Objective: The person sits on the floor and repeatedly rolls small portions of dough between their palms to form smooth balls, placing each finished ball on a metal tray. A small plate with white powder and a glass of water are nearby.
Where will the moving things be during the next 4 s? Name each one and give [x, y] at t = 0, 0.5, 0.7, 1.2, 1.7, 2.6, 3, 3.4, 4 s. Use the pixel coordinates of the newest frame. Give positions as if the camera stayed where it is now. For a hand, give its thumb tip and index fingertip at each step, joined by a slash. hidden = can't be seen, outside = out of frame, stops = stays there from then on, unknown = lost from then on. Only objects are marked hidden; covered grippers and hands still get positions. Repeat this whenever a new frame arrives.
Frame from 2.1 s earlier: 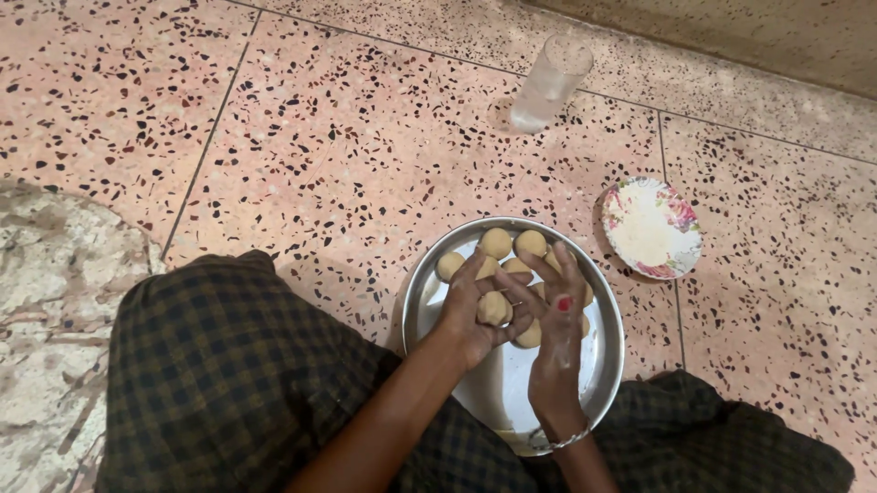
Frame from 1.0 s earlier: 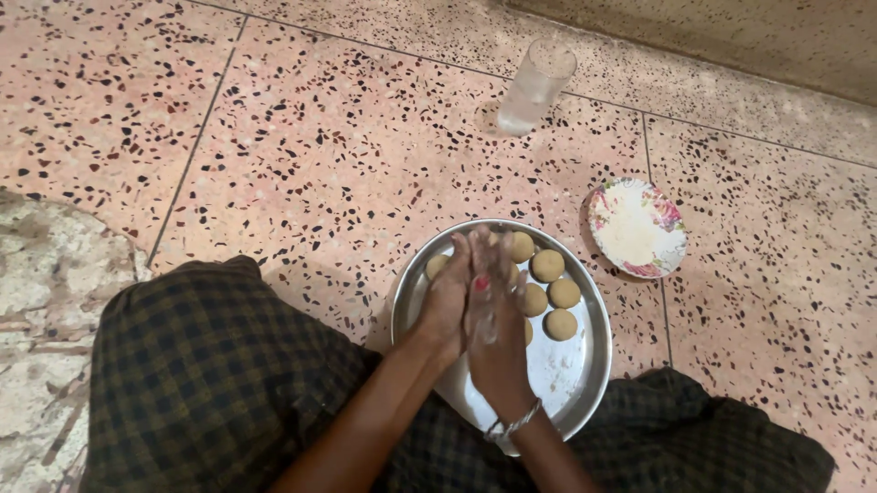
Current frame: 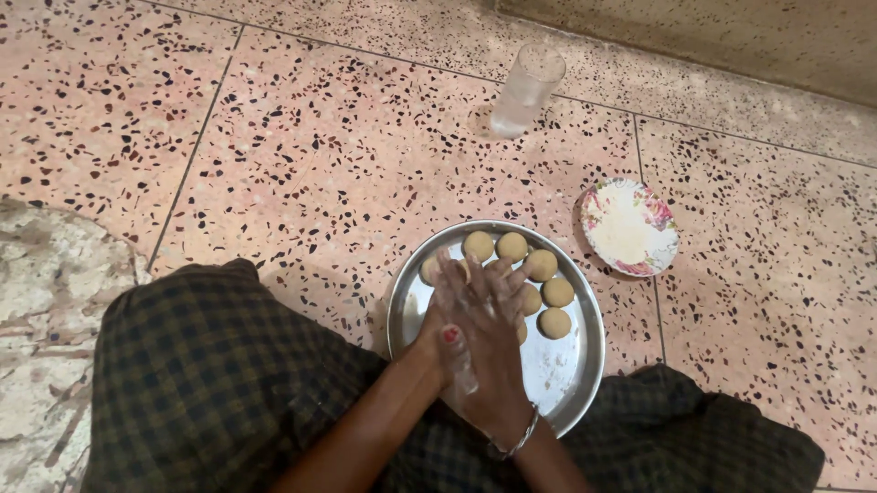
dough ball: hidden hidden [489, 322] [488, 331] [489, 330] [505, 322] [492, 330] [479, 338] [497, 321]
left hand: [463, 265]/[503, 263] [457, 256]/[506, 259] [473, 260]/[526, 272] [466, 245]/[516, 238] [453, 252]/[489, 239] [477, 256]/[526, 261] [437, 244]/[507, 255] [441, 237]/[501, 231] [443, 232]/[512, 226]
right hand: [449, 324]/[437, 267] [454, 319]/[441, 261] [490, 275]/[466, 225] [511, 265]/[501, 207] [548, 257]/[528, 205] [526, 265]/[511, 208] [485, 289]/[474, 231] [512, 289]/[492, 224] [526, 276]/[514, 213]

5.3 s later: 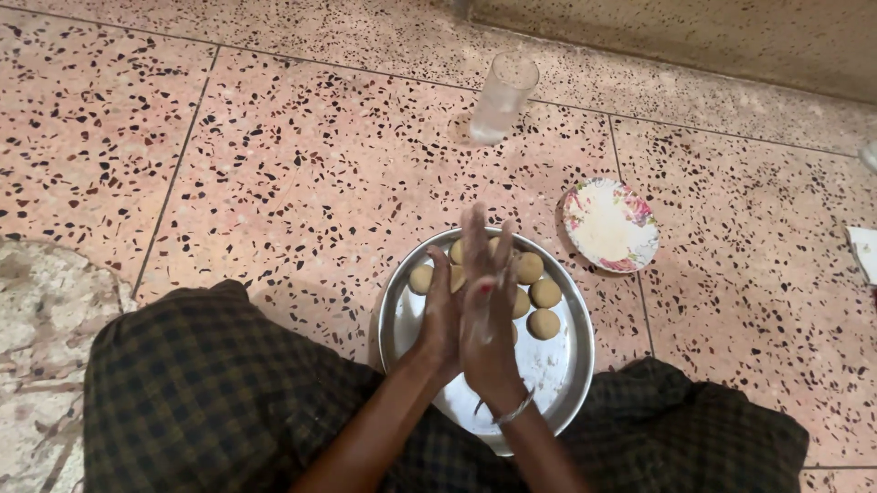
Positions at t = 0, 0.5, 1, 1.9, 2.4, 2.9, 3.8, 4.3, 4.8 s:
dough ball: hidden [480, 338] [492, 340] [481, 341] [480, 342] [496, 337] [491, 339] [497, 354] [498, 341]
left hand: [427, 253]/[476, 228] [453, 267]/[503, 261] [463, 265]/[514, 271] [441, 255]/[503, 249] [439, 251]/[506, 254] [448, 249]/[508, 244] [447, 254]/[479, 240] [444, 274]/[492, 254] [447, 262]/[493, 250]
right hand: [483, 291]/[474, 231] [508, 280]/[488, 219] [503, 281]/[489, 225] [502, 289]/[498, 226] [494, 291]/[488, 227] [552, 277]/[535, 217] [541, 288]/[537, 230] [545, 292]/[546, 238] [546, 284]/[526, 226]

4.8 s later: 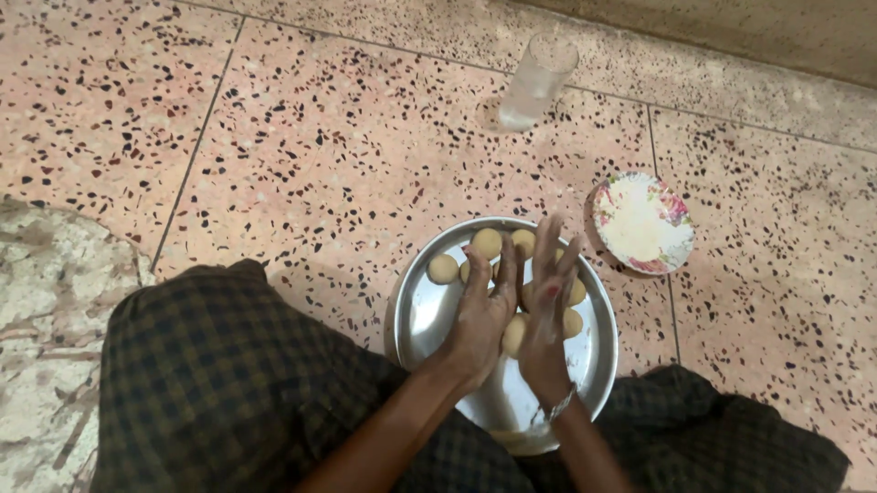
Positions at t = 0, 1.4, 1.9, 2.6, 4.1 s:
dough ball: [515, 336] [505, 352] [518, 347] [492, 354] [511, 346]
right hand: [570, 279]/[552, 219] [538, 299]/[536, 230] [554, 294]/[568, 227] [546, 342]/[549, 253] [553, 300]/[565, 233]

